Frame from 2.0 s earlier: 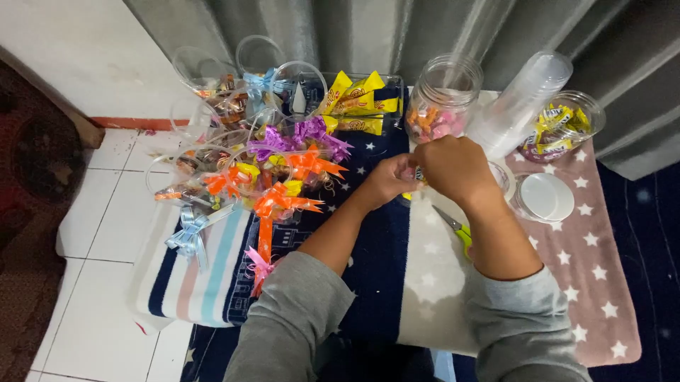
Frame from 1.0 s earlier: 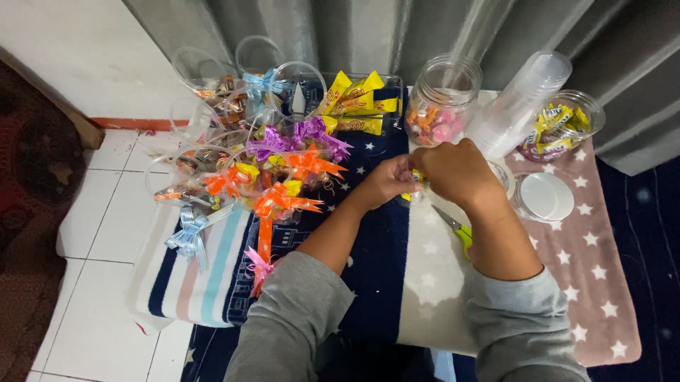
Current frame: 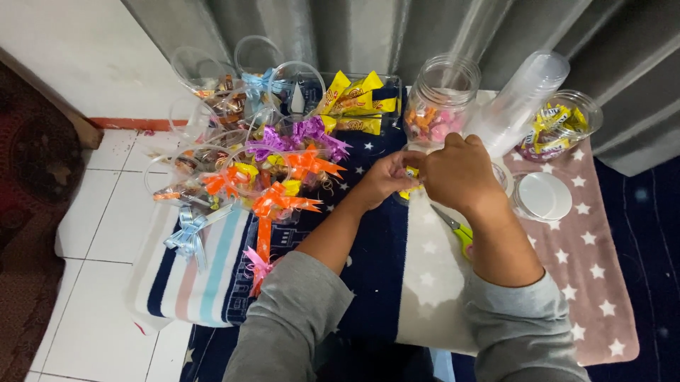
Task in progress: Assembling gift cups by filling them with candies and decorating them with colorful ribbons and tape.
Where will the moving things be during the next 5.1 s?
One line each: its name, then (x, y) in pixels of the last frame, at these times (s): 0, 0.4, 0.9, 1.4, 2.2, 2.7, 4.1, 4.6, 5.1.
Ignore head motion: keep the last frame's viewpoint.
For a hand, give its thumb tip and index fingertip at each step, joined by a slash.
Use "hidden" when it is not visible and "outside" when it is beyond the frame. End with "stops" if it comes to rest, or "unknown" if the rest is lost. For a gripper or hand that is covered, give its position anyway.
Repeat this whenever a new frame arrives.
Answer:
clear plastic gift cup: (407, 178) (406, 179) (403, 179) (404, 177) (407, 163) (411, 171) stops
yellow candy packet with white label: (411, 177) (407, 175) hidden hidden (418, 171) (415, 175) (422, 190) stops
right hand: (430, 175)/(437, 181) (414, 171)/(424, 176) (403, 178)/(408, 162) (419, 182)/(417, 168) (424, 177)/(421, 167) (425, 175)/(435, 175) (430, 79)/(446, 76) (437, 74)/(445, 76) (454, 141)/(457, 150)

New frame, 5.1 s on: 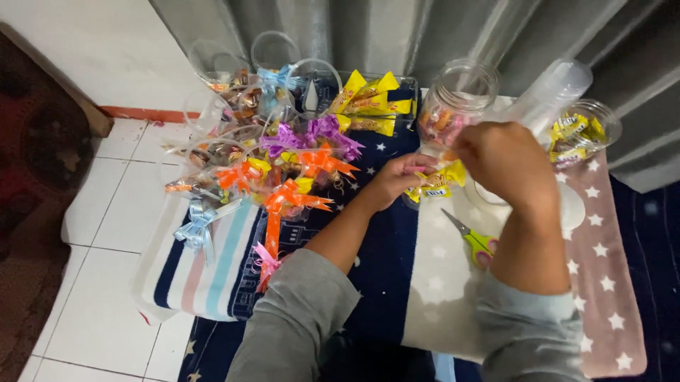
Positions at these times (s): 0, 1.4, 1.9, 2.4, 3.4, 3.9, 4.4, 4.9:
clear plastic gift cup: (424, 176) (416, 162) (415, 165) (413, 166) (419, 169) stops
yellow candy packet with white label: (433, 190) (429, 173) (415, 182) hidden hidden hidden hidden (411, 181)
yellow wafer roll packet: (440, 177) (434, 155) (436, 168) (430, 168) (429, 181) stops
left hand: (425, 181)/(435, 165) (417, 168)/(420, 143) (418, 168)/(419, 149) (421, 158)/(420, 148) (427, 169)/(428, 152) (429, 171)/(432, 157) (429, 196)/(430, 150) (420, 202)/(431, 156)
right hand: (470, 147)/(473, 156) (466, 159)/(466, 105) (438, 145)/(445, 134) (431, 147)/(439, 131) (455, 157)/(451, 157) (449, 162)/(446, 165) (449, 163)/(451, 168) (449, 169)/(446, 172)

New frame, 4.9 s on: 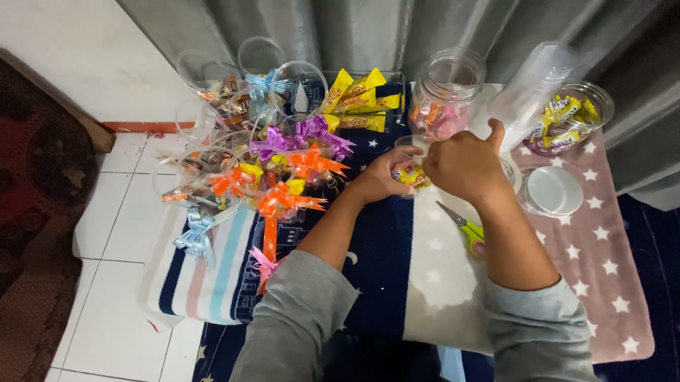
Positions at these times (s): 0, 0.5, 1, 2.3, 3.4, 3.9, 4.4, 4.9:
left hand: (412, 195)/(420, 149) (413, 195)/(420, 153) (414, 194)/(419, 154) (412, 193)/(413, 139) (410, 191)/(408, 132) (410, 195)/(405, 130) (410, 193)/(411, 153) (409, 194)/(405, 134)
right hand: (437, 160)/(435, 164) (447, 165)/(442, 135) (422, 150)/(412, 153) (401, 165)/(402, 170) (406, 162)/(397, 175) (412, 152)/(395, 162) (407, 163)/(404, 163) (422, 158)/(413, 158)

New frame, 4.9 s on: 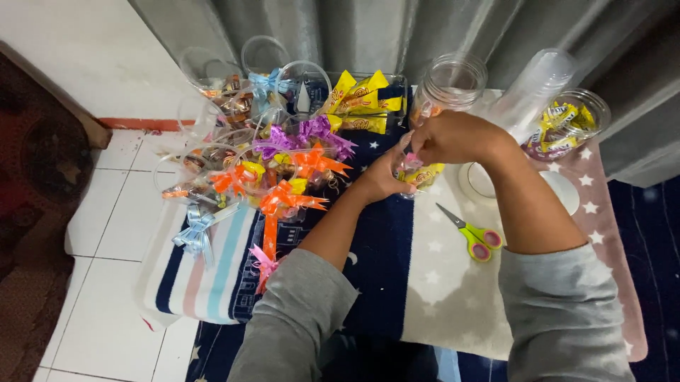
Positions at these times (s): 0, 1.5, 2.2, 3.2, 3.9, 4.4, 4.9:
left hand: (409, 195)/(406, 136) (411, 190)/(408, 160) (412, 186)/(414, 150) (411, 163)/(409, 135) (409, 154)/(408, 147) (419, 171)/(413, 145) (417, 165)/(416, 149)
right hand: (423, 159)/(414, 159) (409, 161)/(402, 165) (423, 141)/(409, 140) (427, 147)/(427, 144) (428, 156)/(434, 140) (429, 154)/(433, 151) (548, 173)/(542, 155)

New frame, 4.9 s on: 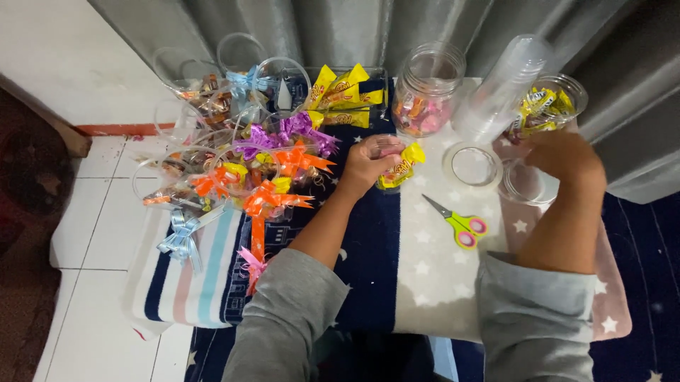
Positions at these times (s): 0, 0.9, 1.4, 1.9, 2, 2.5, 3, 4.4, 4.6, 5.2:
clear plastic ring handle: (522, 181) (414, 123) (398, 129) (395, 127) (395, 128) (396, 131) (391, 133) (394, 134) (393, 138) (394, 131)
right hand: (530, 160)/(524, 142) (445, 116)/(447, 112) (425, 120)/(424, 117) (404, 142)/(410, 137) (403, 140)/(410, 138) (404, 142)/(411, 139) (411, 152)/(420, 143) (429, 153)/(424, 146) (425, 154)/(420, 145) (426, 154)/(429, 140)

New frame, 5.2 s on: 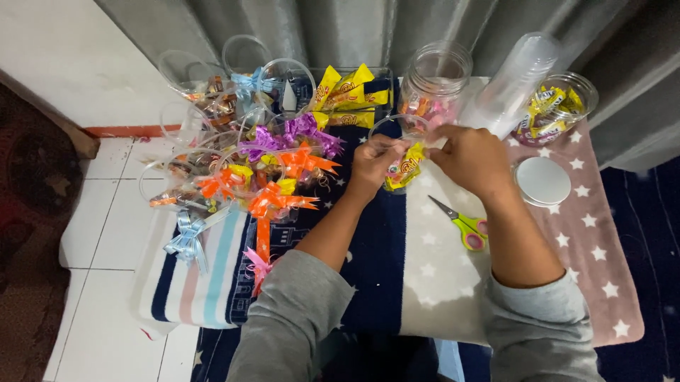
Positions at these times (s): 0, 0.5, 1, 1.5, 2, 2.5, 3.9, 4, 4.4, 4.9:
clear plastic gift cup: (397, 167) (396, 166) (399, 167) (398, 168) (397, 167) (398, 170) (403, 170) (404, 170) (420, 186) (442, 211)
yellow wafer roll packet: (407, 167) (406, 169) (409, 171) (411, 168) (410, 168) (411, 169) (415, 170) (416, 170) (432, 192) (456, 220)
clear plastic ring handle: (399, 131) (401, 130) (402, 130) (405, 129) (407, 127) (404, 136) (408, 137) (409, 137) (432, 150) (470, 167)
roll of clear tape: (481, 168) (481, 168) (481, 168) (481, 168) (481, 168) (481, 168) (483, 165) (483, 167) (491, 173) (494, 179)
left hand: (401, 148)/(400, 143) (400, 153)/(398, 147) (403, 152)/(400, 146) (406, 151)/(404, 145) (404, 151)/(402, 145) (405, 152)/(402, 148) (409, 151)/(408, 151) (410, 152)/(410, 150) (431, 172)/(430, 165) (470, 196)/(465, 192)
right hand: (432, 154)/(435, 140) (409, 147)/(413, 136) (411, 149)/(416, 123) (425, 133)/(425, 126) (430, 129)/(430, 127) (508, 114)/(502, 111) (500, 159)/(506, 153) (502, 162)/(506, 151) (512, 169)/(507, 155) (516, 169)/(507, 152)

